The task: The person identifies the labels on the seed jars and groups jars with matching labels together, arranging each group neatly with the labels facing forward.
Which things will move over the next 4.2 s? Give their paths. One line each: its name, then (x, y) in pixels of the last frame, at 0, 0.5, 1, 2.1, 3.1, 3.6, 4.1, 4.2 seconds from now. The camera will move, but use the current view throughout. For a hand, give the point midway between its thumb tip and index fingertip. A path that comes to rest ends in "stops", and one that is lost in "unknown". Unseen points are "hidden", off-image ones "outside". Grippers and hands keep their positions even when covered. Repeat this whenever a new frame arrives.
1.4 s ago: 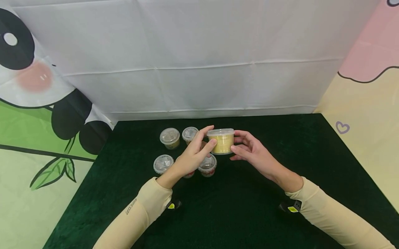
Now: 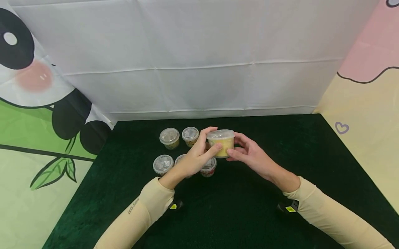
clear lidded jar of yellow seeds: (221, 143) (224, 144) (225, 141) (224, 140) (225, 139) (224, 137) (222, 132) (220, 131)
left hand: (213, 136) (218, 138) (212, 135) (208, 135) (209, 135) (209, 133) (208, 128) (207, 127)
right hand: (223, 141) (222, 143) (227, 137) (227, 134) (227, 133) (227, 130) (224, 123) (221, 123)

